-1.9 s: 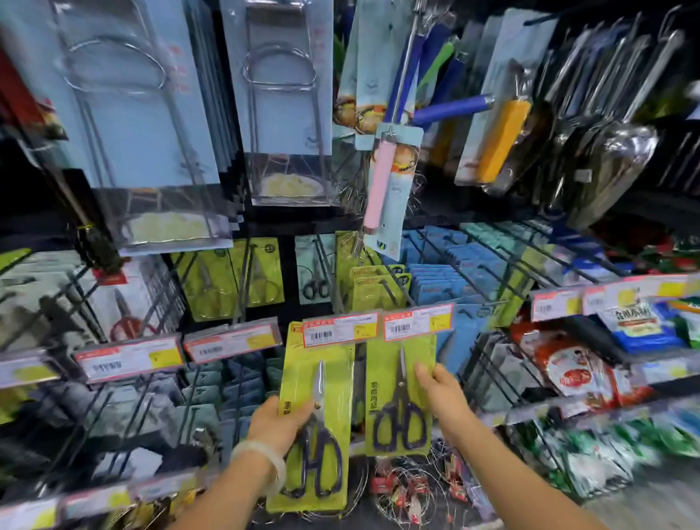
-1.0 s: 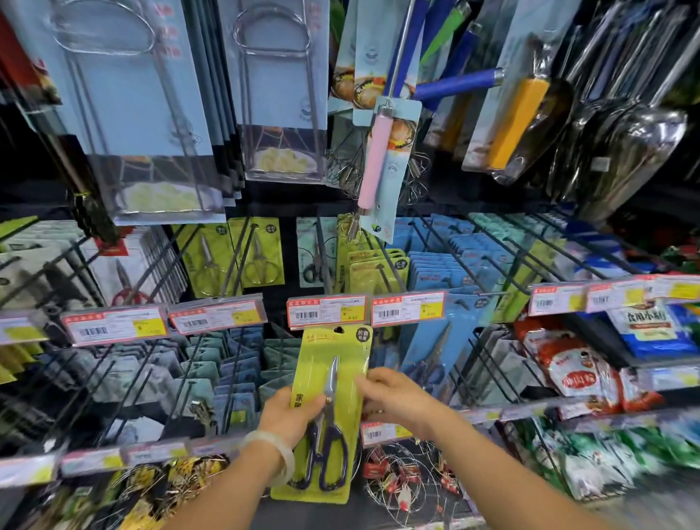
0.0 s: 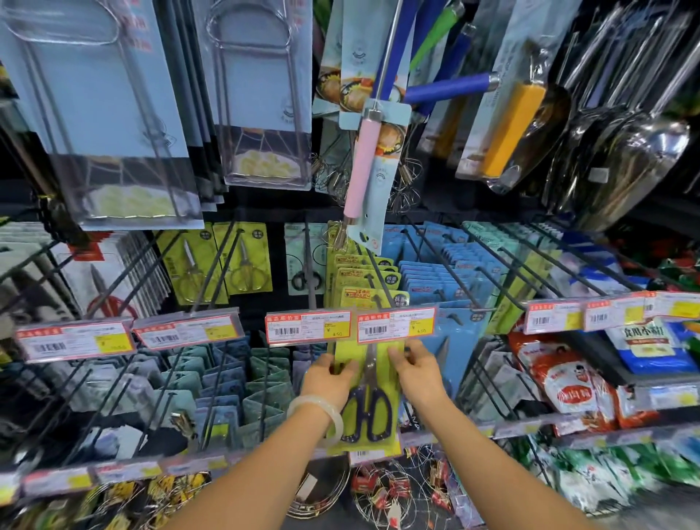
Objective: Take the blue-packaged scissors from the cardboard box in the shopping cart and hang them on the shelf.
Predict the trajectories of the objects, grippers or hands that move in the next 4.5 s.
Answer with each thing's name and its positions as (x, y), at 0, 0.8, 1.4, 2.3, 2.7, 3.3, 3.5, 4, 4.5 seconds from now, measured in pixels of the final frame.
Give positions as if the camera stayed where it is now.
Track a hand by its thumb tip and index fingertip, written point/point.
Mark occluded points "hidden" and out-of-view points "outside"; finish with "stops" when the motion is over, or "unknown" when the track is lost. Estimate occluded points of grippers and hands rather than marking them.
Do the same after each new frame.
left hand: (356, 360)/(352, 366) outside unknown
right hand: (389, 348)/(389, 355) (47, 476)/(61, 428) unknown

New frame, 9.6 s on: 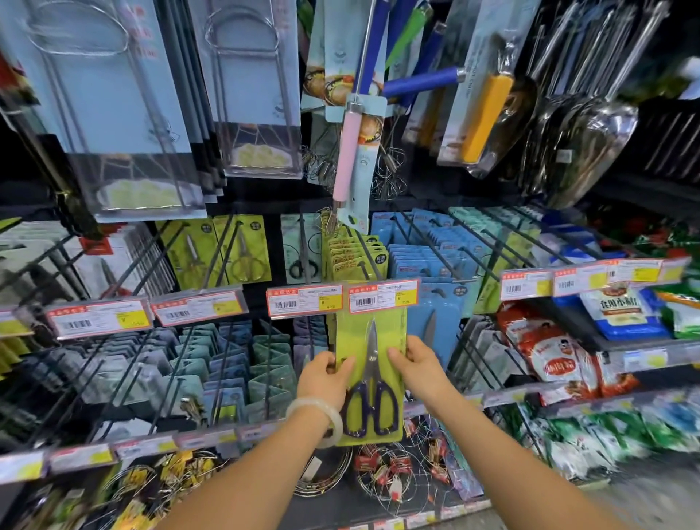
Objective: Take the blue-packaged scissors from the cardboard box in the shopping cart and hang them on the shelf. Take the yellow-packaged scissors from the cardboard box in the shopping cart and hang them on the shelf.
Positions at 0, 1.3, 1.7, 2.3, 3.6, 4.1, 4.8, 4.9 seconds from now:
left hand: (351, 356)/(339, 373) outside unknown
right hand: (388, 348)/(387, 350) outside outside unknown

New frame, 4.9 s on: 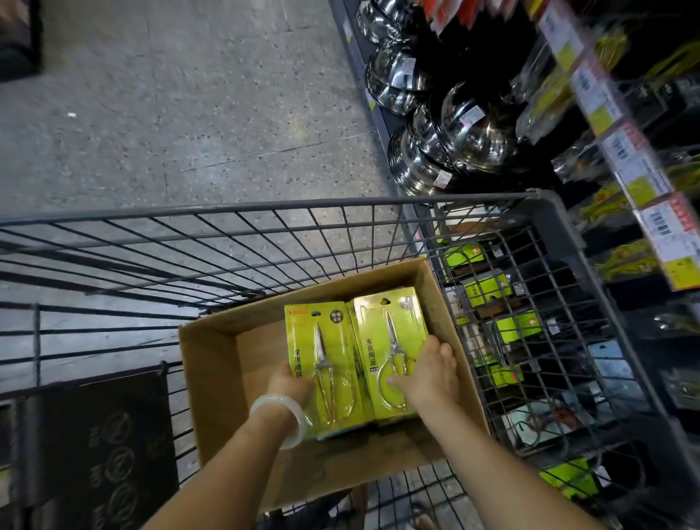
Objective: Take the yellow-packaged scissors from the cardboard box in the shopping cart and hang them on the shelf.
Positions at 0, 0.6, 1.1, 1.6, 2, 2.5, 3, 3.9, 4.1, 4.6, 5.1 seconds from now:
gold-handled scissors on yellow card: (324, 367) (380, 392) outside hidden hidden hidden hidden hidden hidden hidden hidden
gold-handled scissors on yellow card: (394, 352) (489, 416) hidden hidden hidden hidden hidden hidden hidden hidden hidden
left hand: (317, 378)/(316, 363) (376, 396)/(367, 375) outside unknown
right hand: (388, 373)/(429, 335) (464, 402)/(474, 386) unknown

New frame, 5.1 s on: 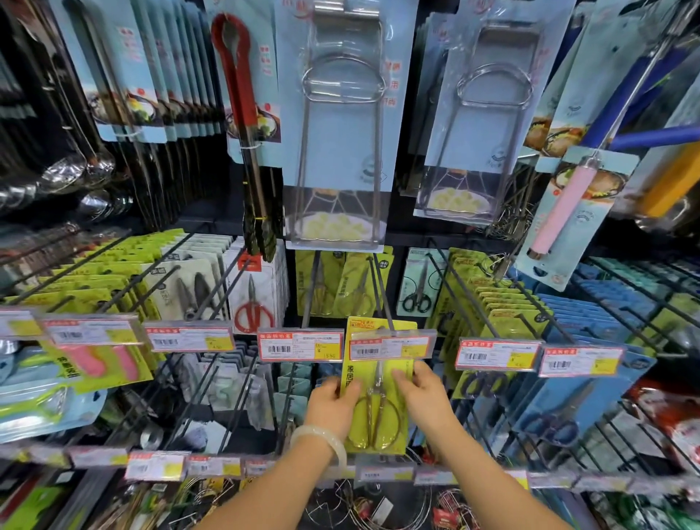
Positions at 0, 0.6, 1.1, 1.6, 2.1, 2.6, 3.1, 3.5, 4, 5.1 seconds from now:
left hand: (359, 377)/(359, 385) (201, 476)/(192, 428) outside unknown
right hand: (392, 367)/(402, 380) (245, 453)/(254, 438) outside outside outside outside outside outside outside outside

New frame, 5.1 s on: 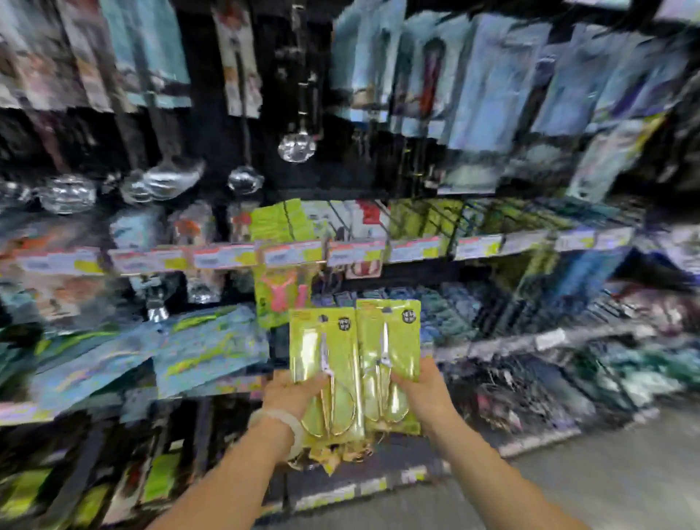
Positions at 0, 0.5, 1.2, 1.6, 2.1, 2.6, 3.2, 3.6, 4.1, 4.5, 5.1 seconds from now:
gold-handled scissors on yellow card: (326, 376) (442, 317) (448, 295) (461, 296) (464, 292) (460, 283) (492, 283) (509, 270) (498, 266) hidden hidden
gold-handled scissors on yellow card: (388, 366) (505, 320) (500, 273) (511, 278) (502, 280) (490, 258) (497, 232) (497, 232) (497, 232) hidden hidden
left hand: (335, 374)/(303, 373) (443, 313)/(406, 313) (449, 292)/(410, 294) (462, 292)/(420, 294) (464, 286)/(422, 289) (459, 280)/(421, 283) (479, 282)/(474, 282) (493, 275)/(488, 278) (485, 275)/(481, 272) (426, 349)/(395, 336) outside
right hand: (391, 377)/(391, 362) (505, 329)/(511, 321) (503, 279)/(493, 283) (509, 281)/(493, 280) (504, 277)/(501, 276) (496, 260)/(500, 274) (492, 286)/(493, 290) (510, 268)/(509, 275) (491, 267)/(493, 272) (426, 340)/(422, 338) outside

